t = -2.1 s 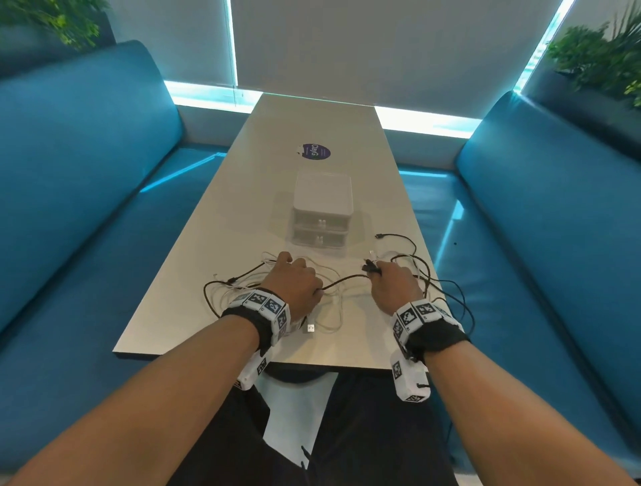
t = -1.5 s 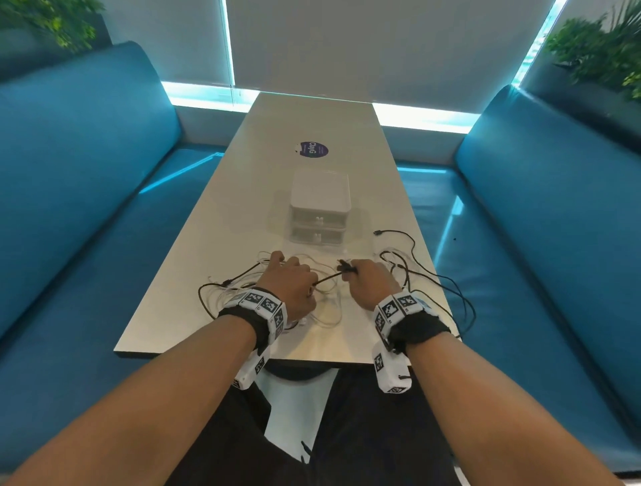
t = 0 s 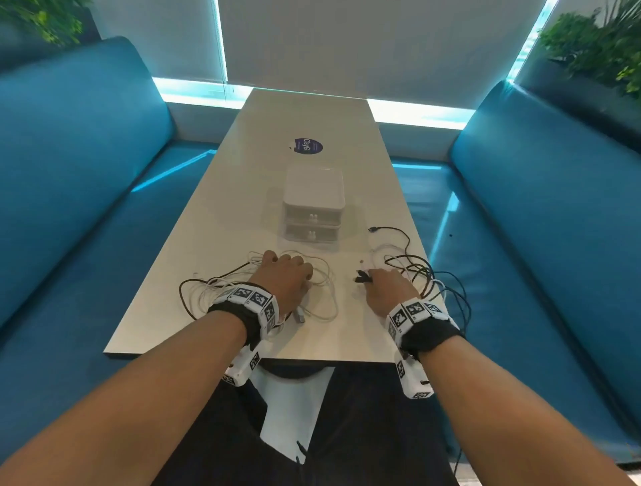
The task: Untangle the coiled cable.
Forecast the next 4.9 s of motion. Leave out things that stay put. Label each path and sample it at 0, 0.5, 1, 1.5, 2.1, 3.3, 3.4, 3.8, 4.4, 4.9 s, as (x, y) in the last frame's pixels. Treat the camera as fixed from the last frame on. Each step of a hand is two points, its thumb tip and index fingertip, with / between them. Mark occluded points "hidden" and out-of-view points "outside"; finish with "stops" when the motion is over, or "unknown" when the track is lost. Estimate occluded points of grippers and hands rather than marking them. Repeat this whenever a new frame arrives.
tangle of white and black cables: (258, 287) (255, 289) (254, 287) (254, 288) (256, 289) (243, 286) (238, 287) (241, 286) stops
bunch of black and white cables with gathered plugs: (365, 278) (395, 259) (412, 258) (426, 271) (379, 260) (338, 256) (339, 259) (357, 258) (347, 256) (363, 259)
left hand: (309, 278)/(308, 275) (299, 279)/(308, 272) (296, 278)/(304, 261) (296, 273)/(276, 260) (303, 270)/(296, 262) (319, 258)/(330, 256) (321, 259)/(328, 253) (335, 299)/(330, 284) (319, 283)/(310, 294) (300, 270)/(305, 278)
right hand: (369, 280)/(368, 279) (402, 268)/(400, 268) (422, 268)/(417, 267) (431, 281)/(430, 284) (382, 274)/(376, 275) (335, 264)/(330, 256) (334, 266)/(337, 267) (354, 262)/(356, 266) (347, 264)/(344, 273) (362, 264)/(368, 268)

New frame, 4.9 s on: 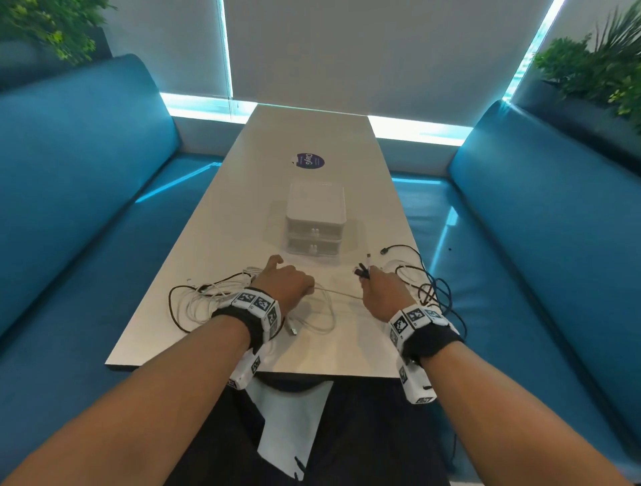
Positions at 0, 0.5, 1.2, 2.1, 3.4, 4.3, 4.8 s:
bunch of black and white cables with gathered plugs: (364, 273) (335, 267) (359, 271) (347, 278) (328, 278) (359, 286) (325, 288)
left hand: (301, 283)/(305, 291) (326, 282)/(321, 287) (312, 282)/(301, 287) (308, 293)/(299, 301) (310, 294)/(302, 305) (301, 294)/(298, 302) (310, 295)/(303, 301)
right hand: (363, 278)/(369, 282) (335, 277)/(334, 276) (359, 277)/(364, 278) (346, 284)/(350, 285) (329, 283)/(330, 286) (361, 292)/(363, 294) (324, 294)/(324, 298)

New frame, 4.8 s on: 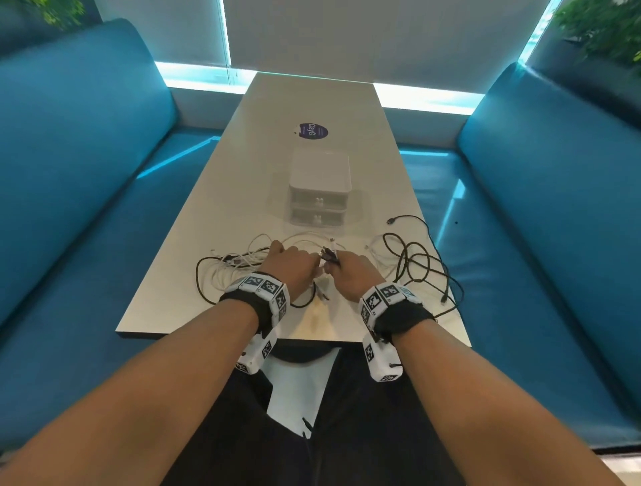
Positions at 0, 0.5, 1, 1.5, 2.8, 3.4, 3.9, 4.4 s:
tangle of white and black cables: (255, 269) (257, 269) (263, 272) (276, 268) (282, 268) (288, 277) (292, 272) (297, 271)
bunch of black and white cables with gathered plugs: (330, 258) (383, 255) (330, 268) (350, 257) (346, 245) (347, 246) (352, 239) (353, 248)
left hand: (315, 265)/(308, 271) (303, 267)/(302, 272) (311, 266)/(307, 273) (314, 274)/(315, 264) (308, 271)/(315, 249) (330, 253)/(306, 269) (303, 260)/(317, 251) (306, 257)/(301, 254)
right hand: (329, 264)/(330, 268) (377, 261)/(384, 262) (329, 274)/(328, 278) (349, 264)/(343, 268) (346, 251)/(340, 253) (345, 251)/(340, 254) (352, 245)/(346, 245) (353, 253)/(350, 257)

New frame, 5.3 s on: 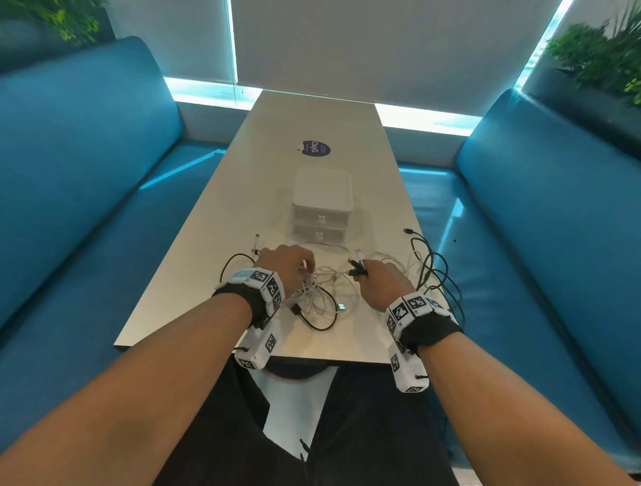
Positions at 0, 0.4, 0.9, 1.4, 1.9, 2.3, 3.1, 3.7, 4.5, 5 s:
tangle of white and black cables: (302, 289) (276, 277) (263, 272) (261, 274) (261, 275) (268, 281) (277, 292) (316, 311) (307, 310) (302, 303)
bunch of black and white cables with gathered plugs: (359, 270) (377, 270) (378, 285) (392, 282) (395, 274) (370, 271) (337, 256) (348, 238) (364, 246) (377, 245)
left hand: (305, 270)/(312, 271) (297, 263)/(301, 260) (314, 286)/(315, 281) (308, 285)/(311, 279) (305, 277)/(311, 267) (281, 250)/(272, 266) (235, 250)/(240, 248) (329, 231)/(331, 234) (307, 265)/(304, 252) (292, 246)/(314, 237)
right hand: (358, 273)/(358, 274) (382, 276)/(380, 273) (382, 287)/(382, 289) (404, 287)/(406, 276) (406, 285)/(402, 290) (369, 278)/(369, 281) (340, 264)/(335, 268) (340, 242)/(335, 254) (361, 250)/(363, 255) (372, 249)/(377, 254)

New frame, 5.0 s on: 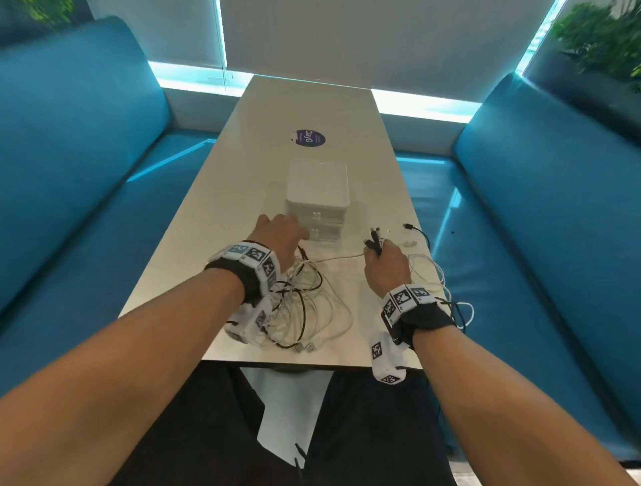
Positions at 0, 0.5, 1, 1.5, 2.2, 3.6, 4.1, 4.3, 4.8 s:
tangle of white and black cables: (297, 305) (274, 296) (263, 296) (271, 295) (277, 294) (275, 298) (283, 304) (288, 306) (281, 303)
bunch of black and white cables with gathered plugs: (375, 243) (370, 252) (374, 251) (349, 253) (349, 255) (385, 256) (368, 246) (348, 266) (385, 270)
left hand: (286, 245)/(309, 235) (326, 279)/(332, 276) (306, 275)/(316, 275) (325, 276)/(328, 277) (324, 270)/(325, 273) (289, 273)/(291, 270) (302, 279)/(305, 271) (309, 280)/(315, 274) (298, 272)/(297, 268)
right hand: (370, 248)/(375, 252) (360, 255)/(360, 261) (377, 261)/(376, 261) (340, 257)/(340, 272) (347, 262)/(342, 265) (390, 261)/(392, 262) (367, 254)/(368, 245) (343, 269)/(346, 276) (390, 273)/(389, 274)

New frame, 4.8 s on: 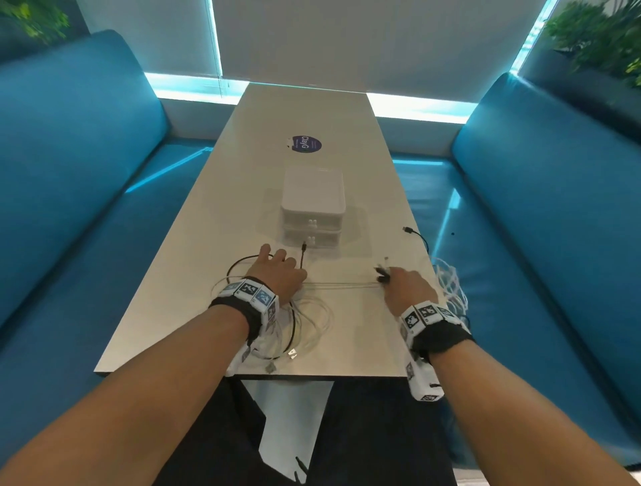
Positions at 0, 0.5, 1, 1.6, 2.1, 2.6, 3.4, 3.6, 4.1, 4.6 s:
tangle of white and black cables: (278, 313) (294, 319) (287, 317) (296, 320) (291, 315) (295, 316) (295, 321) (294, 322) (282, 315) (280, 310)
bunch of black and white cables with gathered plugs: (384, 276) (348, 280) (370, 276) (337, 264) (351, 273) (331, 278) (330, 275) (331, 281) (364, 268) (379, 273)
left hand: (296, 280)/(294, 277) (313, 285)/(311, 282) (302, 279)/(298, 279) (308, 284)/(307, 284) (306, 279)/(300, 274) (315, 278)/(308, 270) (316, 284)/(313, 279) (318, 285)/(310, 281) (301, 277)/(292, 268) (299, 267)/(295, 256)
right hand: (389, 279)/(388, 280) (342, 283)/(349, 291) (377, 280)/(376, 285) (336, 271)/(337, 272) (356, 277)/(357, 277) (333, 283)/(337, 283) (332, 283)/(334, 285) (332, 286)/(337, 288) (372, 276)/(371, 274) (389, 281)/(386, 279)

